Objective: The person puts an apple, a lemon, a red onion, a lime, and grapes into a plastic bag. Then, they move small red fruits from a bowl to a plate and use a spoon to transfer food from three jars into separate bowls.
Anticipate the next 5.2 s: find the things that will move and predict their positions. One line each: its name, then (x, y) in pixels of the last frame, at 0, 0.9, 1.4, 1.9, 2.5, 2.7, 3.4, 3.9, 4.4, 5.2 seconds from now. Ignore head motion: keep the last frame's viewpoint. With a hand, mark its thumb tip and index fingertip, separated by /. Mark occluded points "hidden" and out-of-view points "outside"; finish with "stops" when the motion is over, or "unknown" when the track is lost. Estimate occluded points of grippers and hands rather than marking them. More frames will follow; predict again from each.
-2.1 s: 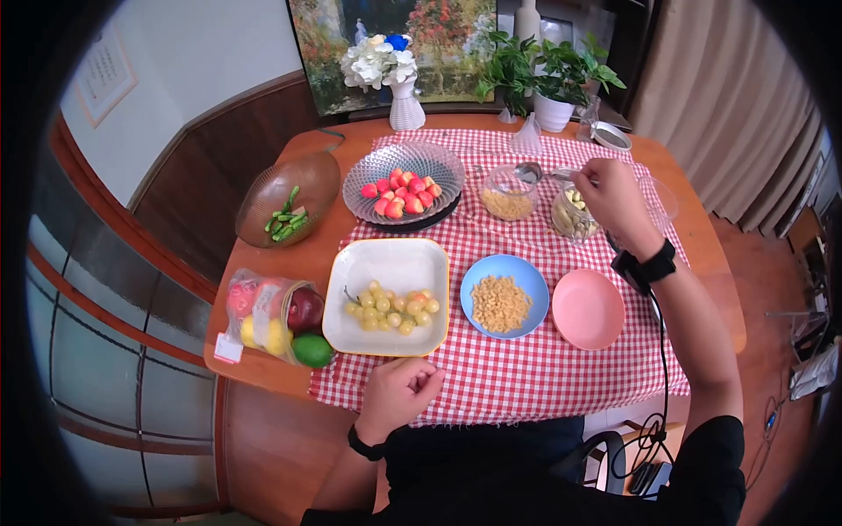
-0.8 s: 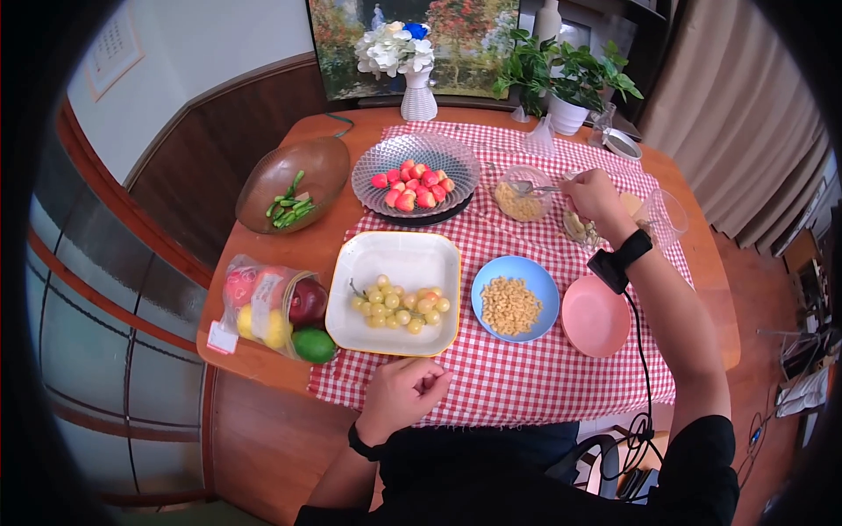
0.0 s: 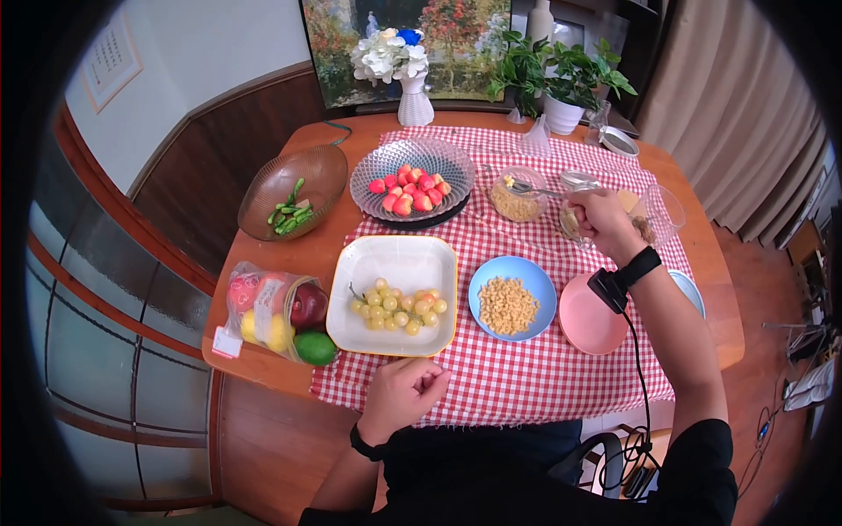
metal spoon: (543, 192) (566, 244) (539, 184) (533, 188) (557, 189) (568, 212) (576, 199) (536, 189) (536, 188) (569, 202)
right hand: (570, 197)/(572, 207) (601, 258)/(608, 264) (558, 178)/(564, 181) (558, 189)/(561, 199) (590, 195)/(592, 206) (606, 217)/(610, 231) (610, 212)/(618, 220) (553, 182)/(560, 185) (558, 188)/(562, 200) (603, 205)/(607, 220)

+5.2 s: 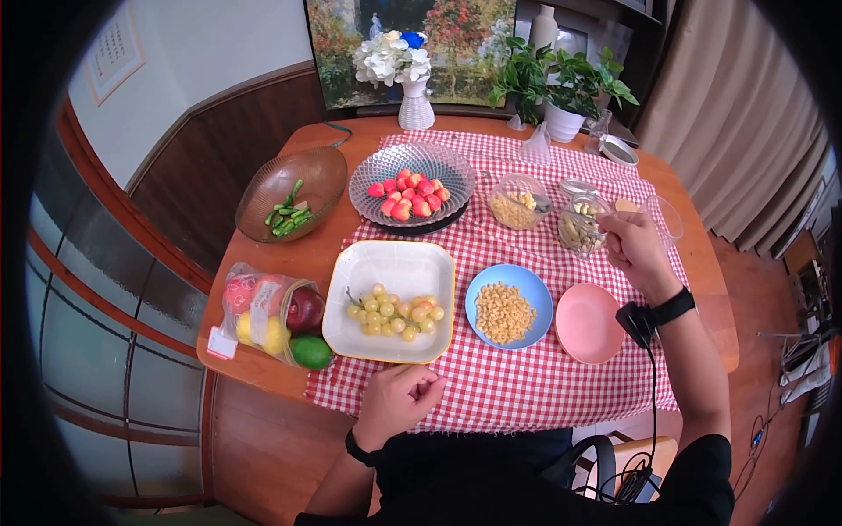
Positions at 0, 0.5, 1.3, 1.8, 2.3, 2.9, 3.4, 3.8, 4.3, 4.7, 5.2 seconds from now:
metal spoon: (568, 212) (561, 281) (532, 200) (540, 202) (547, 202) (570, 265) (574, 219) (541, 190) (531, 201) (540, 202) (553, 198)
right hand: (602, 216)/(606, 231) (593, 285)/(600, 287) (550, 192)/(556, 203) (564, 201)/(571, 208) (572, 204)/(575, 215) (610, 262)/(615, 280) (606, 231)/(613, 240) (555, 184)/(564, 189) (552, 196)/(557, 211) (563, 202)/(565, 213) (584, 207)/(586, 217)

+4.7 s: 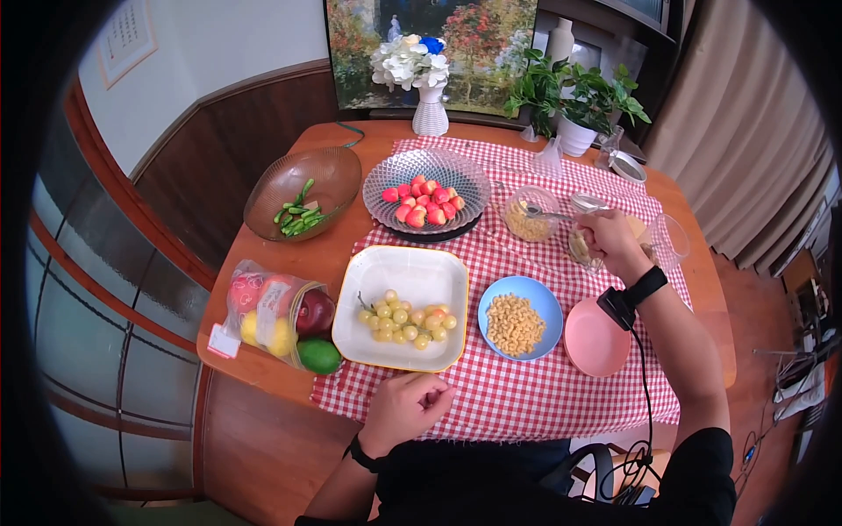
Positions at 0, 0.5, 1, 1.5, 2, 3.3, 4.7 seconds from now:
metal spoon: (555, 216) (568, 213) (586, 294) (582, 211) (544, 213) (571, 314) (588, 217)
left hand: (453, 391)/(441, 393) (454, 391)/(441, 393) (455, 389)/(442, 393) (454, 391)/(443, 392) (452, 391)/(441, 392) (454, 391)/(443, 393) (576, 247)/(570, 253)
right hand: (577, 217)/(579, 228) (598, 223)/(599, 233) (621, 295)/(623, 311) (611, 224)/(615, 231) (565, 202)/(571, 205) (599, 314)/(602, 316) (647, 283)/(642, 296)

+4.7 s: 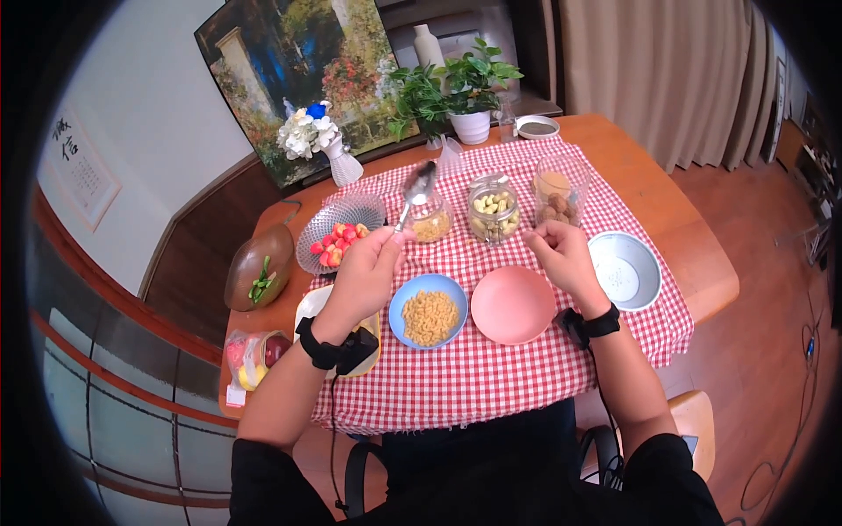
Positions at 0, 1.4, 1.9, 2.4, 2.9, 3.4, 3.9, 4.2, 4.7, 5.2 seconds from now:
metal spoon: (408, 206) (474, 200) (469, 205) (463, 205) (473, 257) (464, 199) (471, 190) (472, 201) stops
peanut in shell: hidden hidden (495, 209) (488, 198) (507, 336) (495, 295) stops
left hand: (401, 237)/(411, 242) (465, 202)/(459, 208) (461, 207)/(455, 213) (452, 209)/(447, 220) (455, 272)/(452, 268) (446, 201)/(443, 203) (456, 194)/(455, 193) (457, 203)/(456, 205) (454, 211)/(454, 215) (451, 208)/(452, 213)
right hand: (528, 233)/(533, 248) (554, 236)/(557, 250) (555, 237)/(559, 249) unknown

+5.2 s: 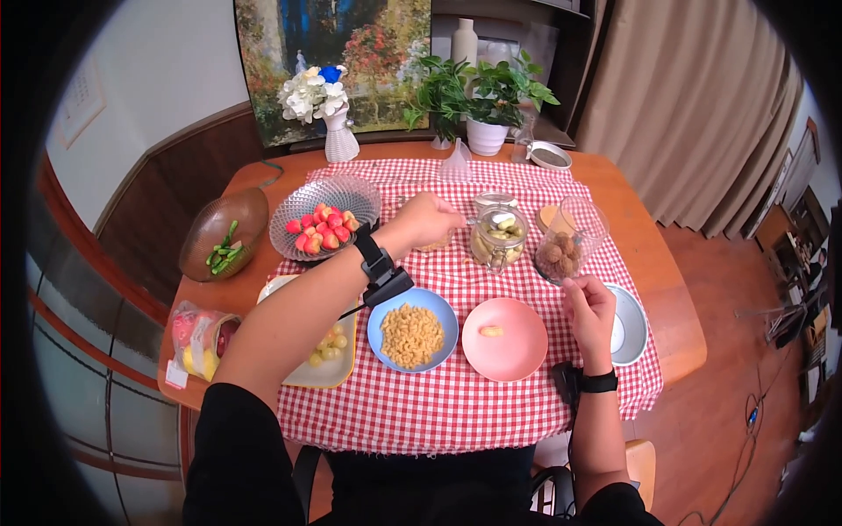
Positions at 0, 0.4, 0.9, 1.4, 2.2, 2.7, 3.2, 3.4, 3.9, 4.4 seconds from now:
metal spoon: (480, 220) (483, 238) (480, 288) (478, 219) (486, 229) (481, 243) (479, 283) (477, 226) (496, 212) (482, 218)
peanut in shell: (505, 220) (516, 239) (519, 362) (502, 345) stops
peanut in shell: hidden hidden hidden hidden hidden (510, 246) (516, 359) stops
left hand: (459, 223)/(458, 227) (461, 237)/(459, 245) (459, 300)/(457, 294) (462, 220)/(455, 222) (472, 225)/(467, 232) (458, 244)/(457, 250) (455, 291)/(450, 288) (456, 231)/(455, 225) (481, 215)/(468, 217) (467, 217)/(460, 221)
right hand: (567, 280)/(565, 291) (564, 292)/(563, 304) (576, 289)/(574, 303) (577, 296)/(575, 308) (576, 298)/(575, 308) unknown

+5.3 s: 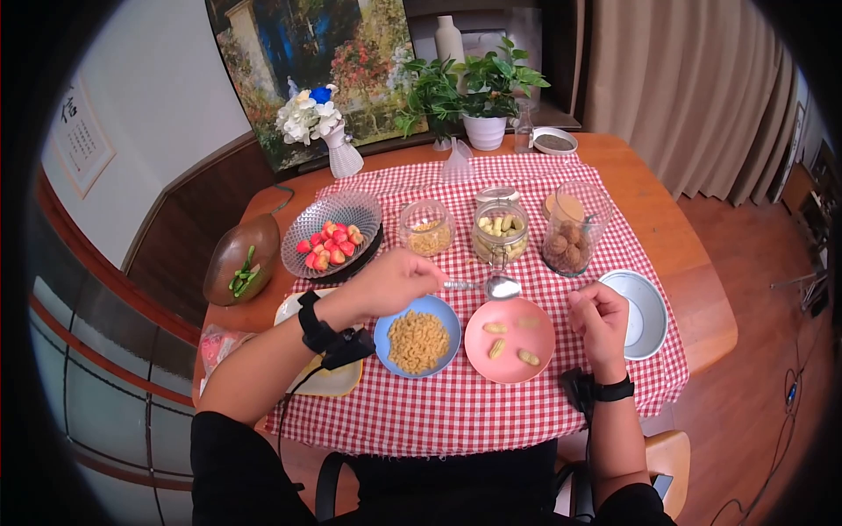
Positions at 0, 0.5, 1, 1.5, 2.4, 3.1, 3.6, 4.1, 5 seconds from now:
metal spoon: (472, 285) (463, 237) (470, 218) (470, 223) (477, 224) (475, 227) (470, 218) (468, 300) (477, 217)
peanut in shell: (528, 322) (531, 351) stops
peanut in shell: hidden hidden hidden hidden hidden (505, 224) (504, 212) (507, 311) (507, 323)
left hand: (439, 282)/(444, 288) (437, 246)/(437, 244) (452, 222)/(450, 224) (451, 225)/(447, 229) (462, 219)/(455, 229) (467, 226)/(459, 236) (451, 223)/(454, 230) (444, 301)/(445, 301) (463, 216)/(454, 223)
right hand: (573, 294)/(572, 305) (573, 294)/(573, 306) (575, 293)/(576, 305) (595, 351)/(593, 364) (570, 365)/(568, 374) stops

